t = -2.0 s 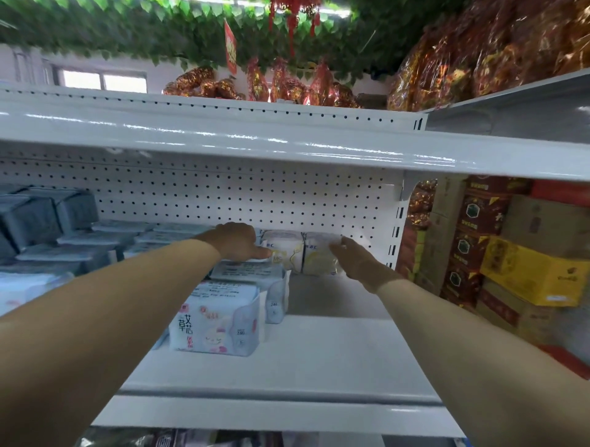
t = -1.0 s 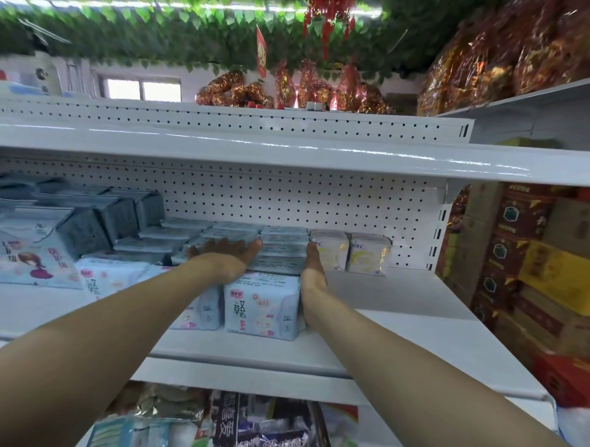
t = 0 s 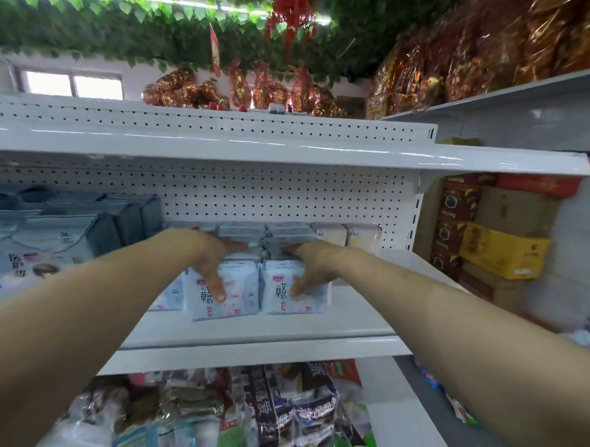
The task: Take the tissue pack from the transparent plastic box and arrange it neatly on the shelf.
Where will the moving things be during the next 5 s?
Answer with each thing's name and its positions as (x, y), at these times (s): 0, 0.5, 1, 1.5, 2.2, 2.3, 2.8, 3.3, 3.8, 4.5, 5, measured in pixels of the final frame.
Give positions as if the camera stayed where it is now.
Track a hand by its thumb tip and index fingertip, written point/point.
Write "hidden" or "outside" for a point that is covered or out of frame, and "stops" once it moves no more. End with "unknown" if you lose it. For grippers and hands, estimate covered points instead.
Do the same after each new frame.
left hand: (223, 302)/(246, 242) (232, 301)/(250, 241) (206, 294)/(199, 234) outside/(43, 384) outside outside outside outside outside outside outside
right hand: (290, 296)/(286, 250) (294, 295)/(288, 254) (292, 296)/(294, 231) outside/(267, 341) outside outside outside outside outside outside outside

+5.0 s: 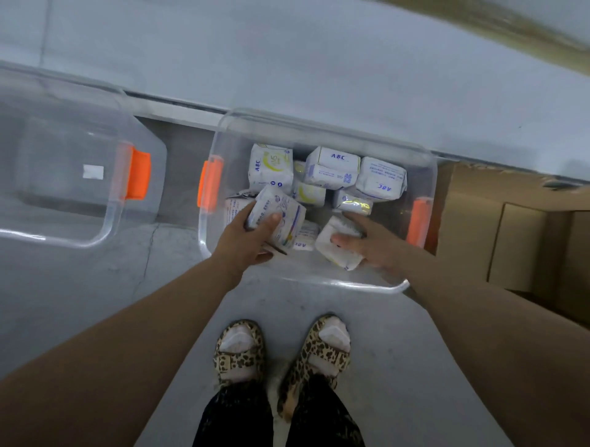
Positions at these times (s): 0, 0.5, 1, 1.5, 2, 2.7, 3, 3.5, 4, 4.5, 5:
white and yellow ABC tissue pack: (277, 217) (208, 188) hidden hidden hidden hidden hidden hidden hidden hidden hidden
white and yellow ABC tissue pack: (340, 242) (394, 301) hidden hidden hidden hidden hidden hidden hidden hidden hidden
left hand: (278, 216)/(269, 207) (201, 175)/(193, 178) unknown
right hand: (330, 237)/(339, 215) (477, 287)/(390, 270) unknown

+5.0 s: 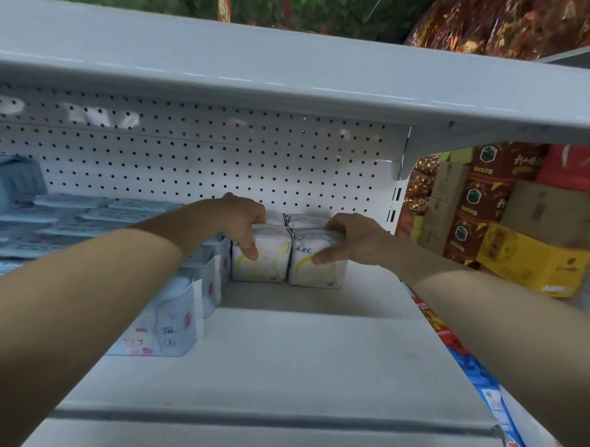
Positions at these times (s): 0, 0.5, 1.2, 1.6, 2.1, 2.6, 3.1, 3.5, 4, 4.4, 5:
left hand: (258, 258)/(260, 224) (258, 256)/(255, 215) (137, 258)/(133, 241) unknown
right hand: (315, 260)/(326, 232) (310, 259)/(329, 220) (180, 266)/(249, 235) unknown

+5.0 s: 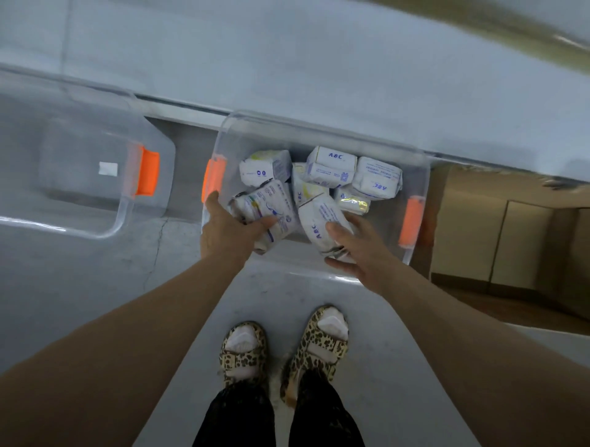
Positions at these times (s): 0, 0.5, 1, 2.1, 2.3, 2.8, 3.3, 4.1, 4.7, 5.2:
white and yellow ABC tissue pack: (265, 214) (231, 137) hidden hidden hidden hidden hidden hidden hidden hidden
white and yellow ABC tissue pack: (325, 222) (460, 253) hidden hidden hidden hidden hidden hidden hidden hidden
left hand: (274, 214)/(217, 192) (237, 160)/(189, 128) unknown
right hand: (326, 226)/(336, 219) (491, 246)/(456, 242) unknown

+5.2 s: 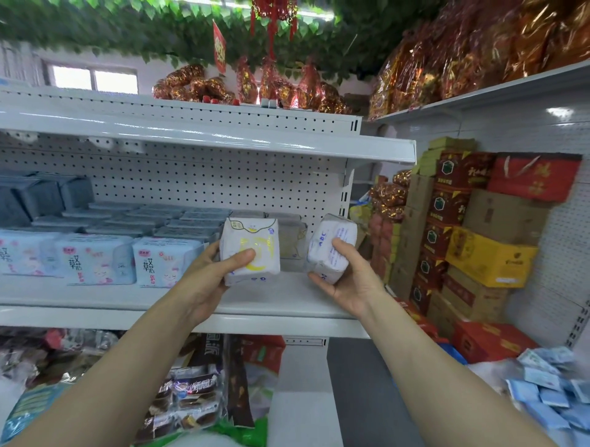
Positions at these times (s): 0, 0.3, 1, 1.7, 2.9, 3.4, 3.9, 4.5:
white and yellow ABC tissue pack: (251, 249) (250, 250) (248, 250) (247, 203) (248, 239) (245, 245) (244, 243) (242, 250)
white and yellow ABC tissue pack: (331, 247) (326, 246) (318, 255) (302, 249) (309, 242) (307, 241) (295, 244) (287, 252)
left hand: (251, 254)/(246, 239) (254, 257)/(247, 241) (251, 255)/(244, 242) (255, 202)/(245, 203) (246, 245)/(247, 227) (243, 250)/(245, 231) (242, 250)/(249, 225) (238, 253)/(239, 224)
right hand: (328, 243)/(322, 241) (338, 228)/(318, 236) (308, 243)/(311, 247) (297, 257)/(307, 248) (311, 242)/(319, 239) (304, 243)/(317, 224) (298, 254)/(308, 225) (289, 254)/(297, 229)

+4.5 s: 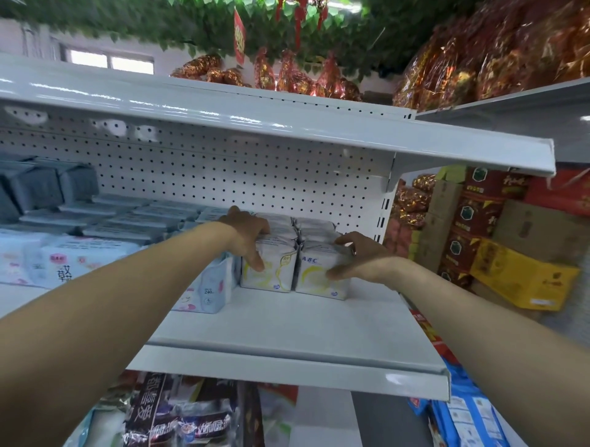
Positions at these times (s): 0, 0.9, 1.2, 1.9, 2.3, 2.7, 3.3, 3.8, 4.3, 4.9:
left hand: (264, 269)/(265, 231) (268, 255)/(263, 214) (238, 240)/(233, 199) outside outside outside outside outside outside outside
right hand: (327, 274)/(335, 242) (324, 264)/(338, 226) (306, 269)/(326, 225) outside/(129, 369) outside outside outside outside outside outside

